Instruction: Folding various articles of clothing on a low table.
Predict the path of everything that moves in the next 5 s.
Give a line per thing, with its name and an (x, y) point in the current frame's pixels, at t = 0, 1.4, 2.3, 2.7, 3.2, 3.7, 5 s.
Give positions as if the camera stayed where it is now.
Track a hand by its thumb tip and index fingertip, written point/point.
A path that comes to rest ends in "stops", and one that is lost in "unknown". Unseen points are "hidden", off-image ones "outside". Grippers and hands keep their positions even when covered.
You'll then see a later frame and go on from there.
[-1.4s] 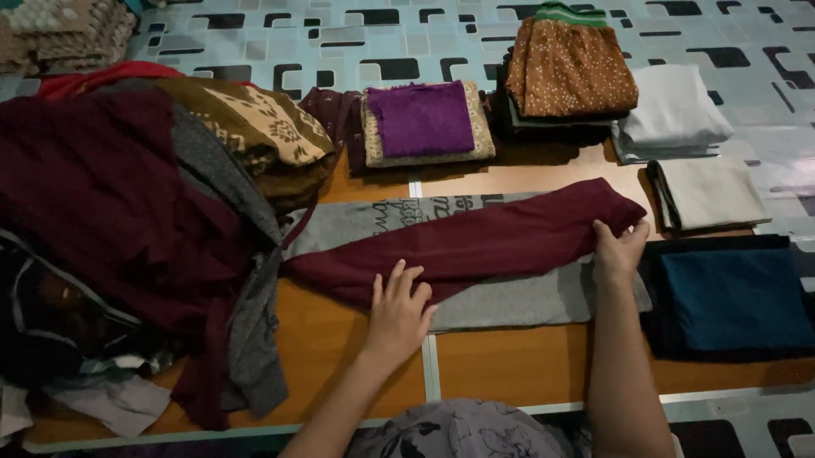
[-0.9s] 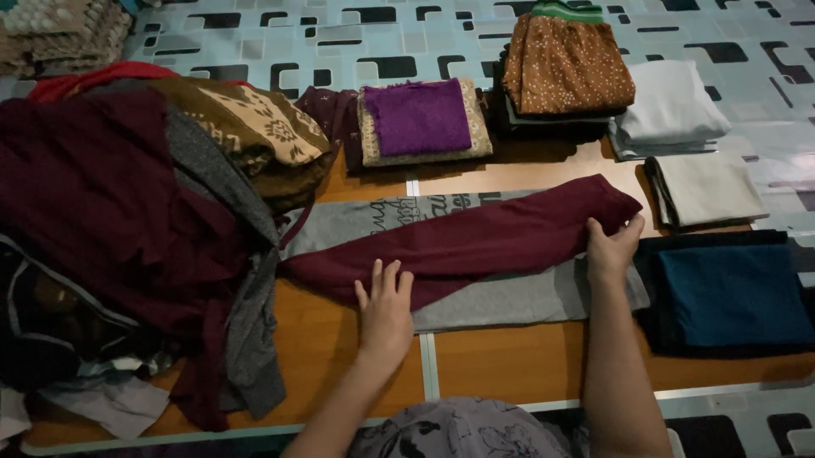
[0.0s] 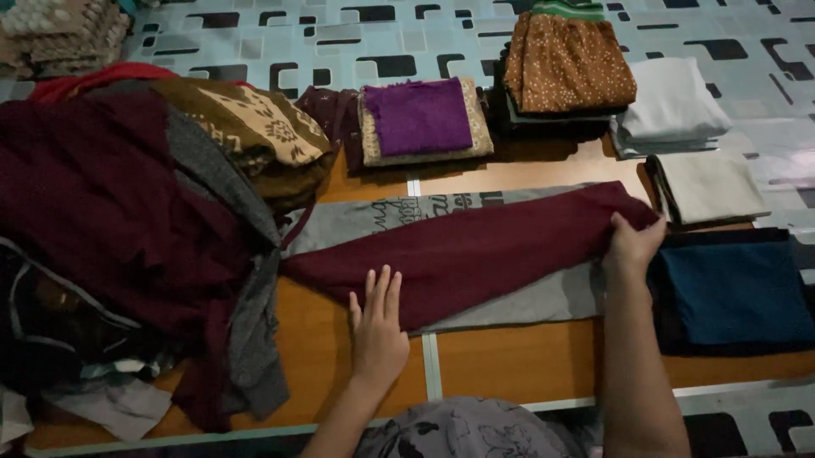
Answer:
left hand: (389, 323)/(395, 273) (392, 304)/(369, 256) (376, 288)/(349, 243) (368, 292)/(345, 259) (352, 265)/(356, 253) (352, 263)/(345, 254) (354, 258)/(347, 260)
right hand: (615, 212)/(652, 200) (610, 213)/(626, 209) (599, 209)/(627, 201) (602, 212)/(623, 204) (629, 191)/(646, 183) (498, 301)/(508, 297) (427, 369)/(421, 336)

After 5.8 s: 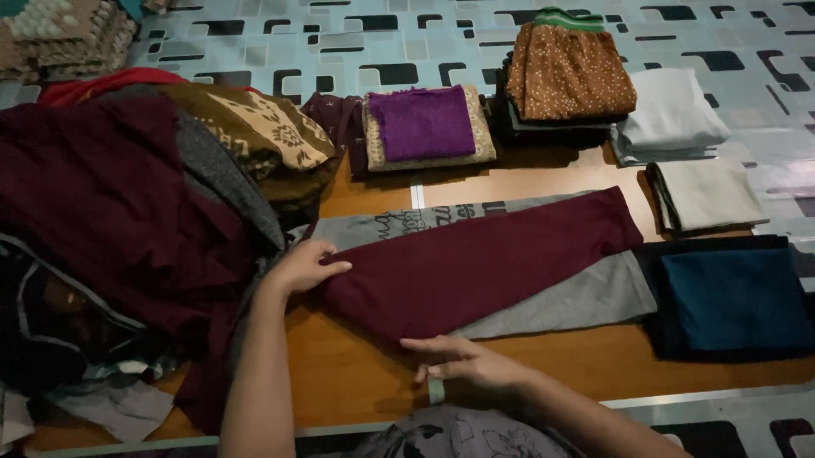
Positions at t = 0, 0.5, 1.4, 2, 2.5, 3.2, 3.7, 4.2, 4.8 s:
left hand: (348, 266)/(337, 264) (411, 314)/(388, 264) (410, 282)/(389, 242) (415, 274)/(398, 240) (379, 263)/(352, 231) (419, 264)/(398, 229) (418, 265)/(398, 230) (451, 296)/(424, 238) (366, 262)/(337, 226)
right hand: (430, 371)/(403, 342) (407, 304)/(402, 270) (410, 300)/(409, 255) (435, 289)/(436, 246) (554, 230)/(569, 197) (602, 197)/(622, 202) (612, 197)/(628, 202) (431, 276)/(439, 232) (540, 227)/(566, 198)

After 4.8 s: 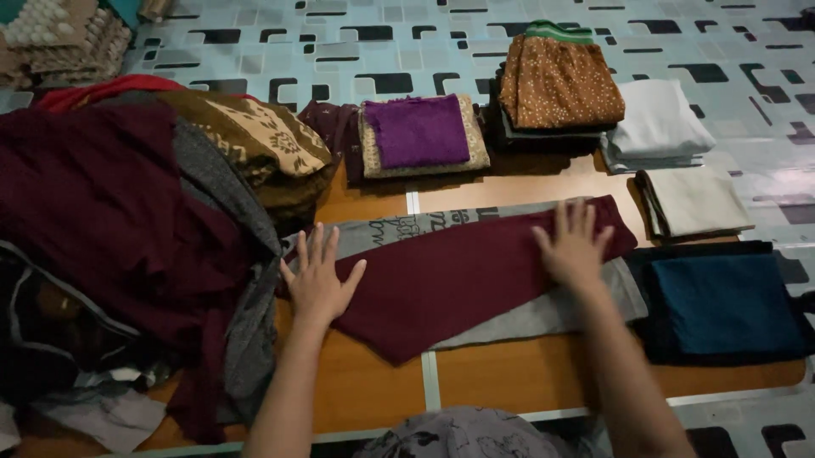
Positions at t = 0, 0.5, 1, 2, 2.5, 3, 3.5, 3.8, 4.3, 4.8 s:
left hand: (362, 264)/(333, 228) (360, 264)/(328, 227) (410, 261)/(387, 222) (376, 243)/(350, 213) (378, 245)/(349, 216) (416, 260)/(393, 223) (411, 254)/(384, 216) (416, 257)/(403, 222) (371, 243)/(346, 214) (370, 245)/(345, 215)
right hand: (535, 230)/(560, 201) (449, 266)/(452, 226) (474, 241)/(492, 203) (403, 303)/(400, 256) (540, 231)/(563, 201) (476, 255)/(486, 215) (483, 253)/(500, 215) (456, 262)/(463, 223) (514, 234)/(535, 201) (506, 239)/(523, 204)

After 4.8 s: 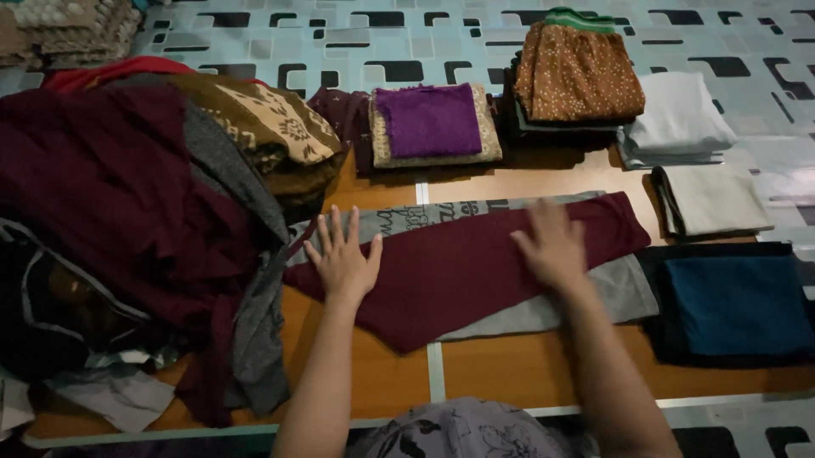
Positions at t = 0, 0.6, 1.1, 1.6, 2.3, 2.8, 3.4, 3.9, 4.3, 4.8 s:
left hand: (377, 237)/(352, 207) (378, 237)/(352, 208) (400, 243)/(378, 211) (486, 318)/(488, 290) (390, 331)/(408, 289) (419, 345)/(408, 286) (419, 350)/(385, 255) (421, 306)/(385, 255) (412, 257)/(398, 224) (374, 242)/(346, 212)
right hand: (514, 235)/(533, 199) (429, 293)/(433, 244) (558, 218)/(578, 191) (555, 220)/(575, 191) (553, 220)/(573, 191) (555, 220)/(577, 191) (409, 301)/(413, 253) (541, 238)/(568, 210) (429, 265)/(439, 223) (496, 224)/(521, 204)

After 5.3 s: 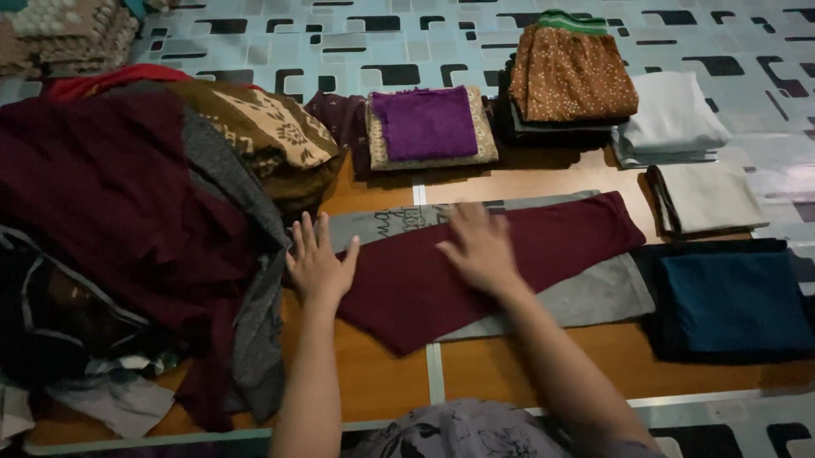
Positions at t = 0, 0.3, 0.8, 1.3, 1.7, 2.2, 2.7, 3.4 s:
left hand: (358, 239)/(320, 212) (378, 239)/(336, 212) (418, 248)/(395, 212) (396, 246)/(368, 213) (392, 243)/(362, 209) (468, 307)/(447, 253) (469, 342)/(450, 258) (472, 347)/(450, 260)
right hand: (441, 246)/(450, 206) (528, 223)/(552, 195) (457, 243)/(465, 206) (494, 234)/(518, 203) (454, 278)/(460, 235) (564, 256)/(583, 225) (449, 307)/(453, 260) (504, 271)/(523, 228)

